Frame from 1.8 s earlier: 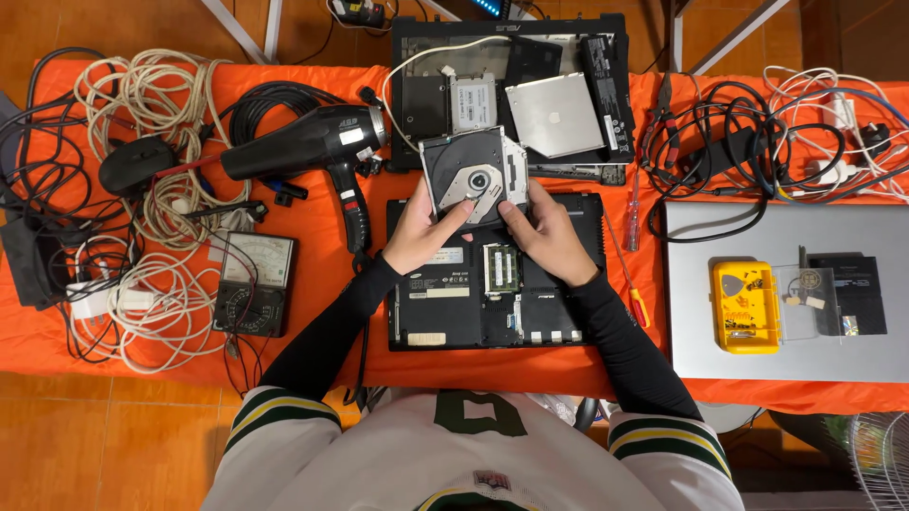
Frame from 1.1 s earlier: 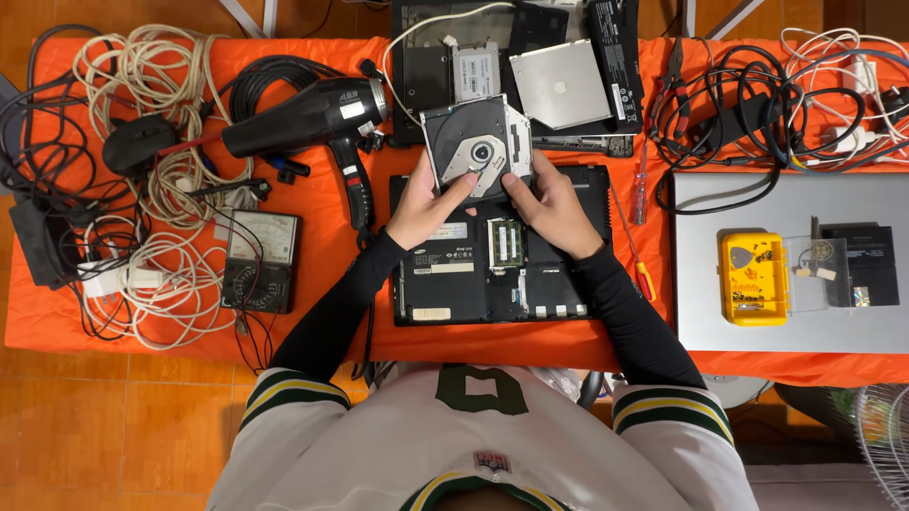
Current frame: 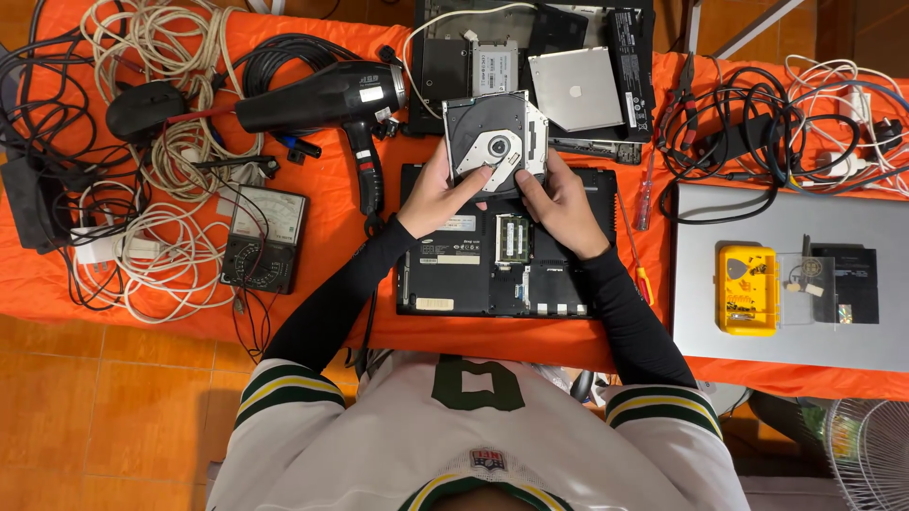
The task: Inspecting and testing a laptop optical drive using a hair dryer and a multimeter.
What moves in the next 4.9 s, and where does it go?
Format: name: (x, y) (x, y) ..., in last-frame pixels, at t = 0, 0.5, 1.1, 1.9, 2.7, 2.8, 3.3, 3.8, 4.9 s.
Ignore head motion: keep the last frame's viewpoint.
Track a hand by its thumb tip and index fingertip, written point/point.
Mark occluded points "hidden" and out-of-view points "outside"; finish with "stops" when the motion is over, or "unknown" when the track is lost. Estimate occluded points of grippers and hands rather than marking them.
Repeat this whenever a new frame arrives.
open black and silver optical drive: (494, 143) (494, 140) (490, 135) (493, 140) (481, 148) (486, 146) (484, 145) (493, 138) (496, 165)
left hand: (485, 173)/(479, 128) (487, 169)/(481, 126) (485, 163)/(477, 120) (487, 173)/(480, 129) (478, 171)/(467, 128) (479, 171)/(470, 132) (477, 175)/(464, 123) (454, 161)/(452, 122) (468, 187)/(480, 162)
right hand: (520, 174)/(517, 151) (520, 172)/(517, 153) (515, 163)/(511, 142) (516, 171)/(515, 149) (507, 171)/(508, 148) (510, 170)/(510, 147) (511, 170)/(511, 144) (524, 163)/(541, 124) (515, 197)/(510, 171)

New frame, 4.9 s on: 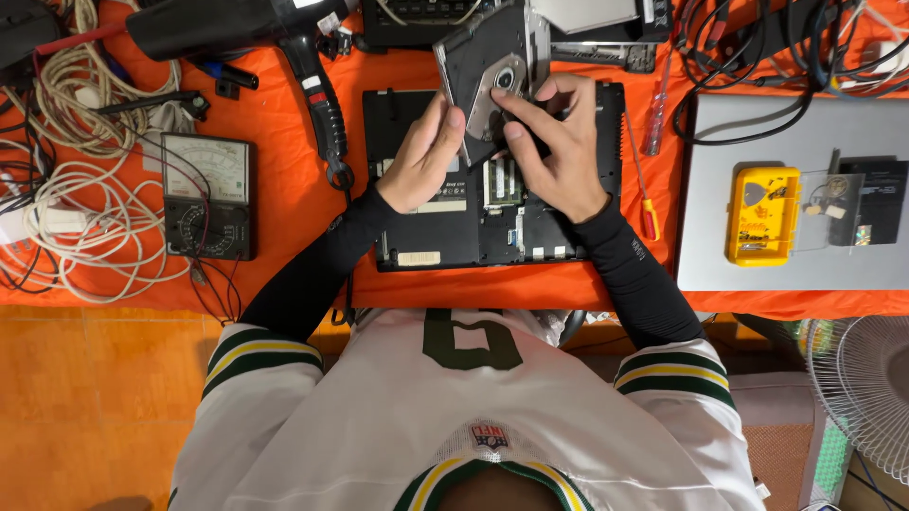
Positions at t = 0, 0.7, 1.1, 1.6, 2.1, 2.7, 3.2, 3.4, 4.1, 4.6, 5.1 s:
left hand: (459, 110)/(474, 76) (432, 94)/(450, 52) (453, 109)/(471, 77) (453, 108)/(476, 78) (458, 109)/(479, 77) (452, 109)/(473, 69) (454, 112)/(476, 81) (447, 110)/(468, 70) (446, 105)/(466, 65) (452, 112)/(473, 83) (456, 115)/(478, 86)

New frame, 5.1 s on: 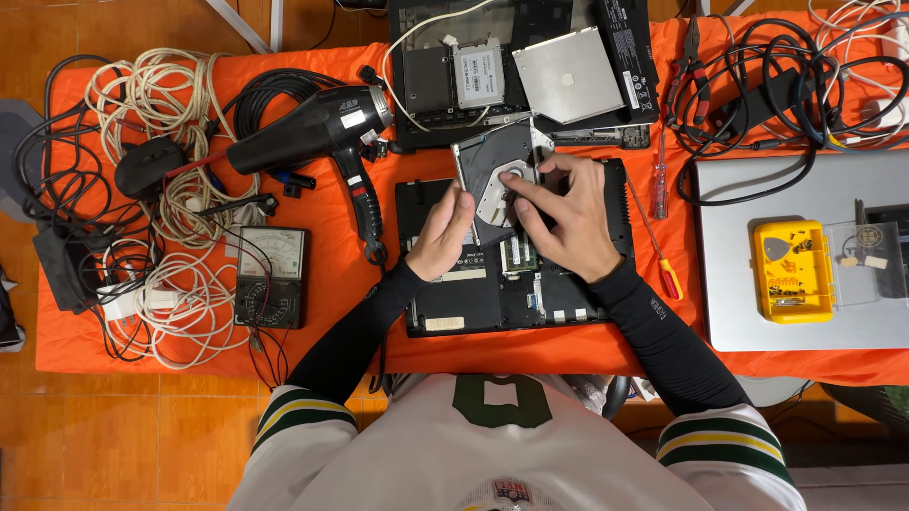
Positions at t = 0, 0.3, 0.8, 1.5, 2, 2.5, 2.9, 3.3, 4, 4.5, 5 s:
left hand: (466, 195)/(483, 171) (454, 189)/(471, 159) (460, 191)/(476, 166) (456, 190)/(473, 162) (462, 189)/(479, 166) (462, 190)/(481, 170) (458, 192)/(476, 166) (457, 189)/(475, 162) (461, 191)/(479, 170) (448, 185)/(462, 153) (449, 189)/(463, 161)

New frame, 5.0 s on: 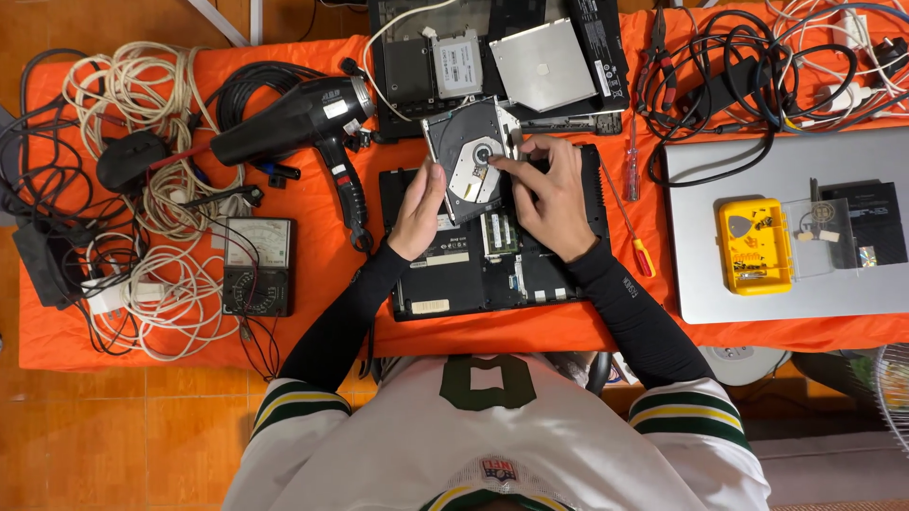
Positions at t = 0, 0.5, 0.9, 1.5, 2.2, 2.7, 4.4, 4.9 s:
open black and silver optical drive: (472, 158) (471, 162) (466, 167) (469, 169) (470, 153) (471, 145) (393, 180) (393, 180)
left hand: (436, 169)/(450, 142) (442, 171)/(458, 148) (440, 173)/(459, 152) (449, 177)/(464, 178) (445, 166)/(461, 137) (439, 163)/(448, 135) unknown
right hand: (521, 183)/(497, 162) (515, 181)/(490, 156) (509, 188)/(480, 167) (515, 189)/(487, 168) (524, 182)/(496, 159) (518, 178)/(491, 148) (575, 195)/(563, 182) (563, 195)/(553, 185)

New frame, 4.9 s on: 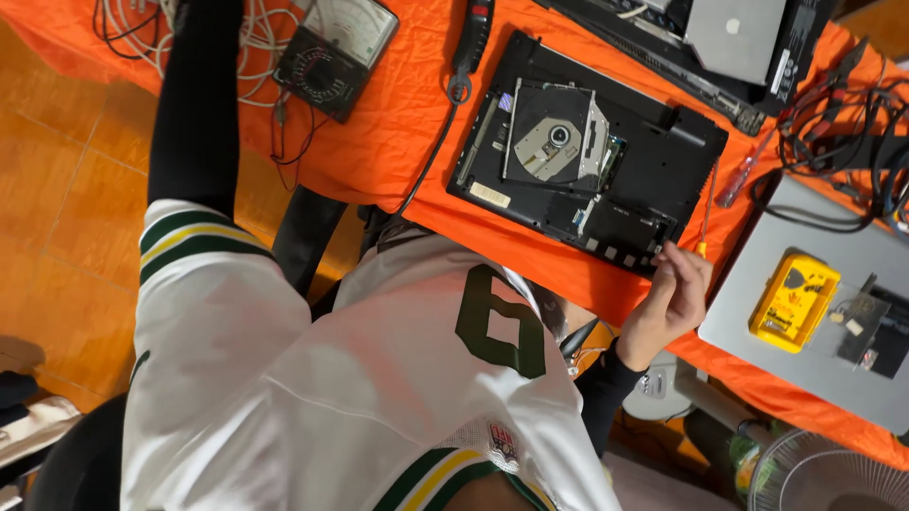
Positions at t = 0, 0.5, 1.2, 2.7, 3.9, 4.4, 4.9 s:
red multimeter probe: hidden hidden (628, 219) (600, 210) (618, 221) (631, 235) (635, 237)
black multimeter probe: hidden hidden hidden (567, 167) (577, 195) (580, 203) (574, 207)
right hand: (668, 264)/(668, 249) (585, 187)/(636, 145) (593, 202)/(608, 194) (590, 197)/(573, 206) (592, 196)/(573, 206) (598, 207)/(580, 212) (598, 208)/(579, 210)

